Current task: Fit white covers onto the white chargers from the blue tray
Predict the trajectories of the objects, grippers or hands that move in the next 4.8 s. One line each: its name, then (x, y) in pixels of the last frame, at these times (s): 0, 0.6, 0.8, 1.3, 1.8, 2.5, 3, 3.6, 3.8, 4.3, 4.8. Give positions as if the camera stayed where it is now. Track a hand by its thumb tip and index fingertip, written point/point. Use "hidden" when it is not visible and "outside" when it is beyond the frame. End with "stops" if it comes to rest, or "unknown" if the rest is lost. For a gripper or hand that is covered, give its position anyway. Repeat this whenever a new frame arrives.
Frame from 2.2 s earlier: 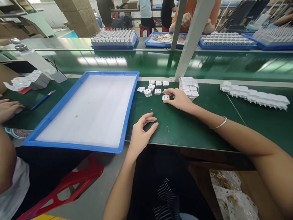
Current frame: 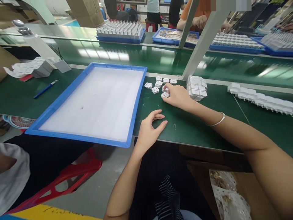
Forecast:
right hand: (166, 98)/(164, 90) (147, 89)/(147, 83) (147, 89)/(145, 82) (149, 90)/(145, 83) (153, 82)/(151, 76) (159, 88)/(155, 82) (160, 85)/(155, 76) (159, 88)/(156, 79) stops

